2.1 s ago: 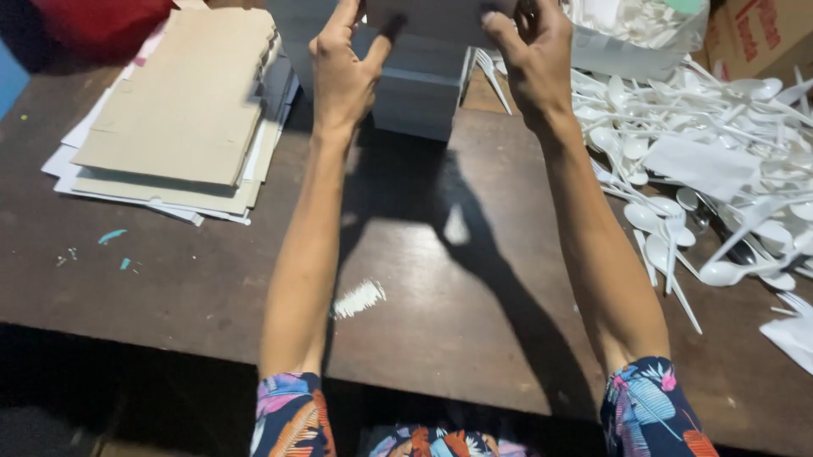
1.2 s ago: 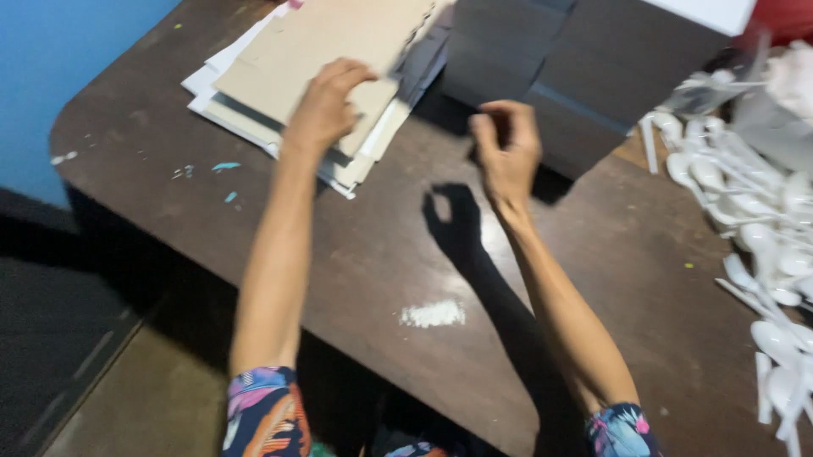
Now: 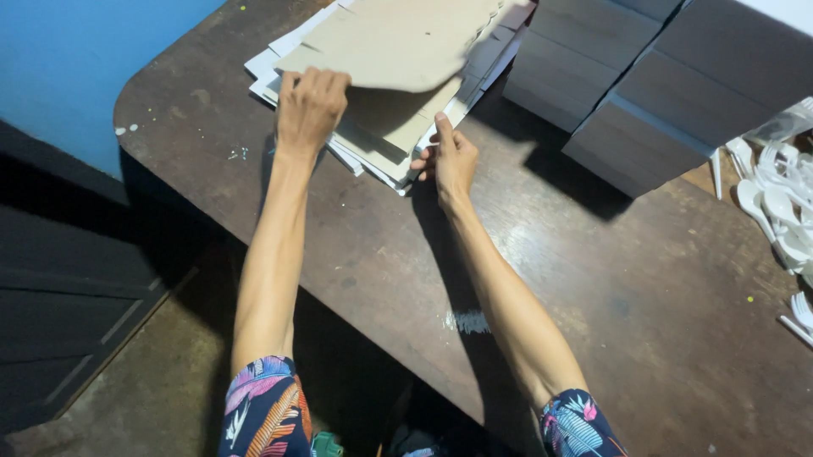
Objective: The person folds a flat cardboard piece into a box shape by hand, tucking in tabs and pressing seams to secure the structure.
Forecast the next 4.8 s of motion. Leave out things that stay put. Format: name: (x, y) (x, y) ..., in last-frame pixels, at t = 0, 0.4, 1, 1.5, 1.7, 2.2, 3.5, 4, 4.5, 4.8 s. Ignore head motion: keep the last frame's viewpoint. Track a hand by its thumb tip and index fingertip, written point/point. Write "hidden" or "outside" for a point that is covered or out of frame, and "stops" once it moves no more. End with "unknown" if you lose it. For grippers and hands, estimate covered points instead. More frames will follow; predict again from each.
scalloped cardboard box blank: (400, 38) (358, 9) (374, 70) (391, 133) (420, 181) (617, 363) (741, 403) (738, 397) stops
beige flat cardboard blank: (400, 112) (400, 112) (385, 63) (558, 200) stops
left hand: (336, 81)/(338, 84) (293, 38)/(298, 24) unknown
right hand: (438, 114)/(430, 140) (451, 96)/(415, 113) (356, 162)/(372, 127) (459, 94)/(433, 133) (478, 203)/(480, 199) (646, 452)/(625, 426) outside/(651, 444) outside outside outside

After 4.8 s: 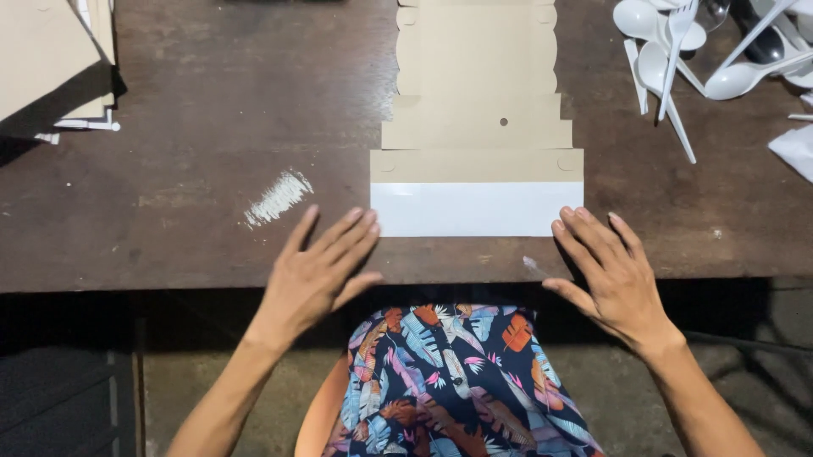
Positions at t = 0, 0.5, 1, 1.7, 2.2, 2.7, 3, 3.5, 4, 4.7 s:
scalloped cardboard box blank: (476, 127) (476, 129) (490, 147) (483, 134) (483, 131) (484, 130) (486, 129) (484, 132) (483, 130) (491, 134)
left hand: (387, 284)/(384, 228) (408, 250)/(394, 208) (411, 158)/(390, 91) (448, 185)/(446, 110) (447, 195)/(444, 111) (540, 267)/(559, 191) (430, 257)/(453, 201) (413, 259)/(428, 207) (437, 195)/(434, 123) (449, 183)/(462, 51)
right hand: (546, 281)/(556, 224) (555, 250)/(566, 217) (626, 167)/(663, 112) (507, 154)/(511, 126) (528, 255)/(518, 205) (557, 247)/(548, 203) (558, 248)/(553, 203) (458, 267)/(450, 206) (564, 226)/(567, 200) (548, 203)/(565, 197)

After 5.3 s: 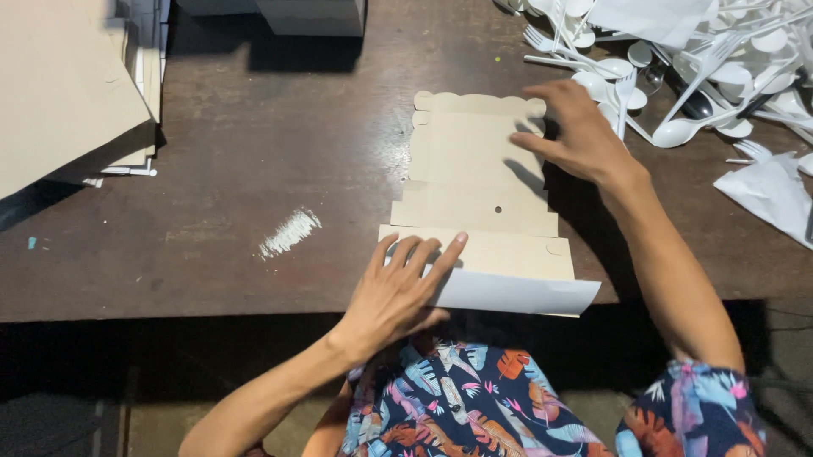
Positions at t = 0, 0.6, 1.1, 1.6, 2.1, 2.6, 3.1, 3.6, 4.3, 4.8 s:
scalloped cardboard box blank: (480, 216) (473, 161) (474, 210) (476, 213) (473, 209) (473, 209) (473, 208) (474, 210) (480, 211) (478, 187)
left hand: (434, 307)/(457, 236) (417, 268)/(435, 244) (384, 257)/(375, 230) (468, 200)/(455, 151) (467, 202)/(442, 147) (526, 217)/(497, 136) (441, 239)/(415, 146) (442, 247)/(415, 145) (436, 267)/(421, 152) (435, 185)/(412, 108)
right hand: (517, 135)/(527, 93) (525, 40)/(525, 28) (512, 280)/(502, 263) (452, 208)/(455, 150) (482, 198)/(501, 149) (488, 201)/(510, 148) (479, 201)/(503, 146) (479, 207)/(494, 149) (506, 248)/(512, 161) (514, 181)/(532, 122)

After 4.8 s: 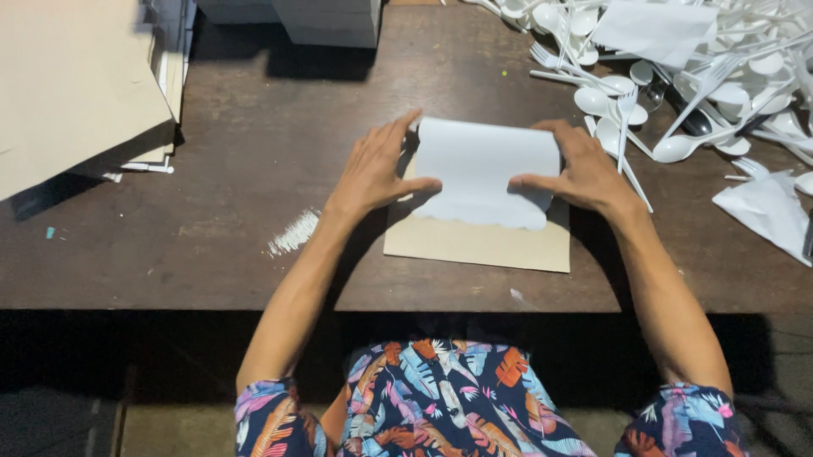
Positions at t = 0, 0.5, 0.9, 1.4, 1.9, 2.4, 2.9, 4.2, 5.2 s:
scalloped cardboard box blank: (481, 193) (486, 161) (477, 196) (472, 197) (474, 200) (471, 198) (472, 198) (466, 253) (480, 217)
left hand: (440, 189)/(420, 116) (474, 140)/(467, 93) (466, 179)/(450, 135) (453, 192)/(431, 131) (476, 183)/(438, 130) (467, 164)/(458, 125) (438, 172)/(428, 124) (439, 213)/(431, 179) (458, 146)/(439, 107)
right hand: (516, 188)/(534, 132) (511, 108)/(537, 70) (497, 151)/(505, 122) (412, 173)/(431, 131) (495, 170)/(513, 128) (500, 170)/(516, 127) (429, 159)/(447, 118) (514, 224)/(515, 197) (499, 117)/(520, 102)

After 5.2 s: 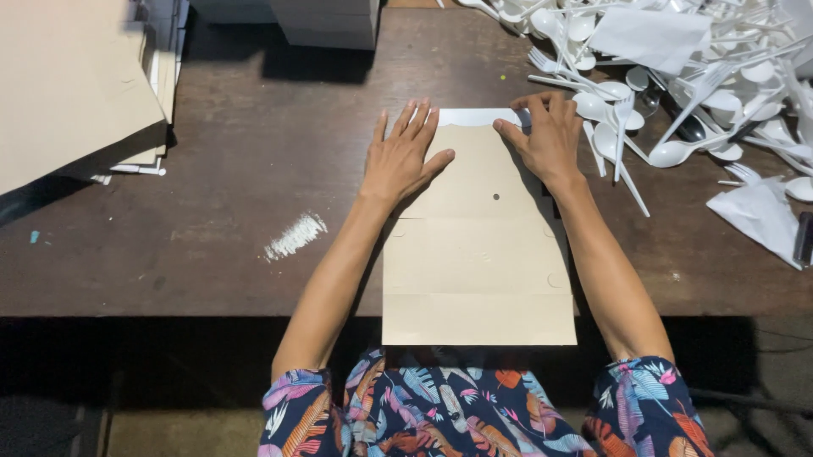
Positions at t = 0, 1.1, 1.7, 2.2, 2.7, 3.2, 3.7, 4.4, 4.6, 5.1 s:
left hand: (456, 151)/(437, 112) (487, 151)/(479, 109) (436, 141)/(404, 97) (440, 144)/(408, 102) (455, 142)/(410, 96) (494, 159)/(447, 80) (430, 91)/(424, 75) (435, 160)/(401, 92) (436, 141)/(400, 85) (432, 104)/(391, 65)
right hand: (497, 122)/(517, 108) (495, 149)/(509, 117) (497, 138)/(513, 114) (470, 105)/(475, 88) (444, 115)/(450, 102) (452, 112)/(443, 94) (442, 120)/(442, 101) stops

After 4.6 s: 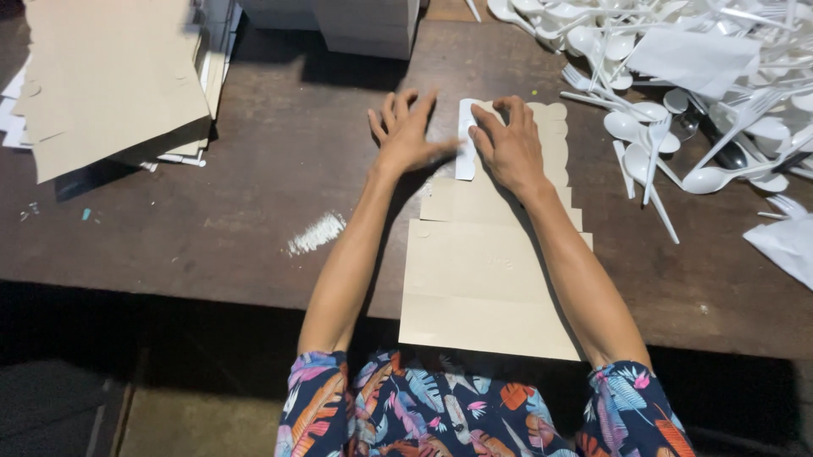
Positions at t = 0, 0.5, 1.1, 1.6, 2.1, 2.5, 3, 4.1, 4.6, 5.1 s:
scalloped cardboard box blank: (500, 226) (501, 225) (498, 226) (501, 224) (499, 222) (497, 215) (497, 215) (507, 213) (512, 195) (510, 192)
left hand: (464, 150)/(434, 93) (464, 113)/(427, 73) (465, 121)/(424, 85) (467, 153)/(417, 93) (439, 191)/(412, 188) (429, 198)/(409, 189) (412, 209)/(411, 206) (462, 224)/(464, 203) (463, 199)/(466, 169) (460, 164)/(442, 137)
right hand: (473, 129)/(476, 109) (474, 128)/(474, 107) (473, 128)/(477, 110) (474, 127)/(475, 107) (473, 125)/(474, 106) (469, 115)/(473, 101) (478, 123)/(475, 113) (476, 119)/(471, 109) (468, 197)/(462, 160) (472, 199)/(466, 162)

